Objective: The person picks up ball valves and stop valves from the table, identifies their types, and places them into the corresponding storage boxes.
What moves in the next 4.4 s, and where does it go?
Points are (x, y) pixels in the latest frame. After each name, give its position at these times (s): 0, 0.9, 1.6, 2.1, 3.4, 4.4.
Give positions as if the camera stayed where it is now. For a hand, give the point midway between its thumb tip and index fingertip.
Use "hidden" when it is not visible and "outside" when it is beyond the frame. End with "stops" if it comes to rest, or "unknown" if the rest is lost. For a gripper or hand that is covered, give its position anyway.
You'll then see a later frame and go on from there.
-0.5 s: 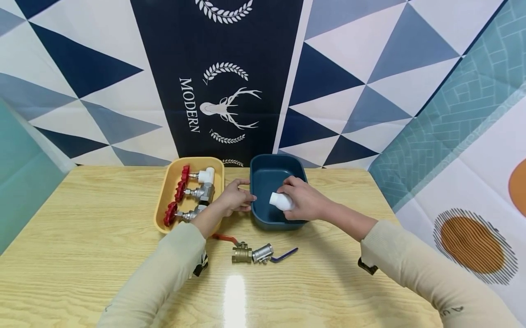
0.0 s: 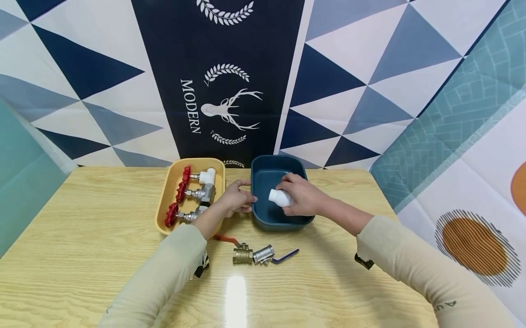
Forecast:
white plastic ball valve with orange handle: (281, 198) (280, 199) (280, 195) (280, 192) (275, 184) (273, 180)
right hand: (288, 200) (287, 200) (286, 196) (287, 193) (282, 184) (279, 181)

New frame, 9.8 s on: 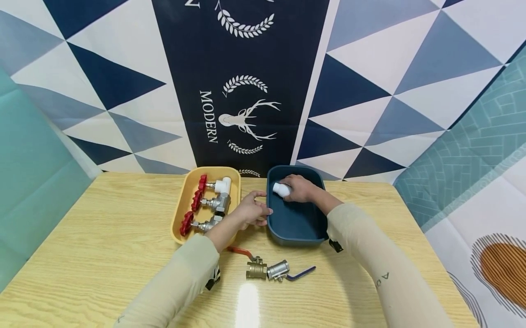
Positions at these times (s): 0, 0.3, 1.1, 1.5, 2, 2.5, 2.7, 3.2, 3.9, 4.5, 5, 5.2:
right hand: (290, 191) (293, 191) (299, 187) (300, 187) (301, 188) (301, 195) (300, 199) (299, 213) (297, 227) (291, 242) (291, 257) (289, 261)

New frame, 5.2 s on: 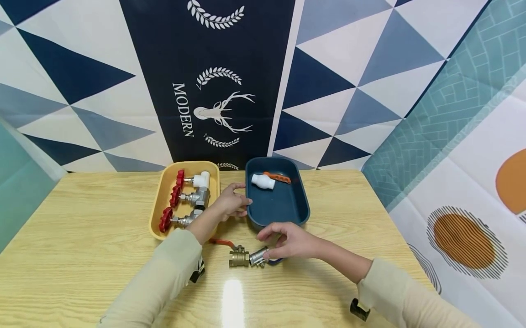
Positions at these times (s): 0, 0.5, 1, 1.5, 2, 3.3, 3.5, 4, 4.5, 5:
silver ball valve with blue handle: (261, 257) (261, 257) (260, 257) (261, 257) (261, 257) (263, 256) (265, 255) (269, 247) (273, 244) (279, 233)
right hand: (269, 247) (268, 253) (265, 257) (262, 261) (262, 261) (264, 259) (266, 259) (269, 253) (274, 247) (279, 237)

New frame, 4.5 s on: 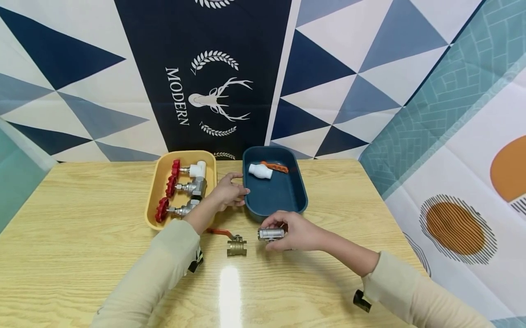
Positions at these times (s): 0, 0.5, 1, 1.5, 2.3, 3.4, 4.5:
silver ball valve with blue handle: (272, 234) (278, 224) (279, 211) (281, 202) (279, 196) (270, 184) (264, 179)
right hand: (272, 238) (278, 228) (280, 215) (281, 205) (282, 200) (272, 187) (268, 182)

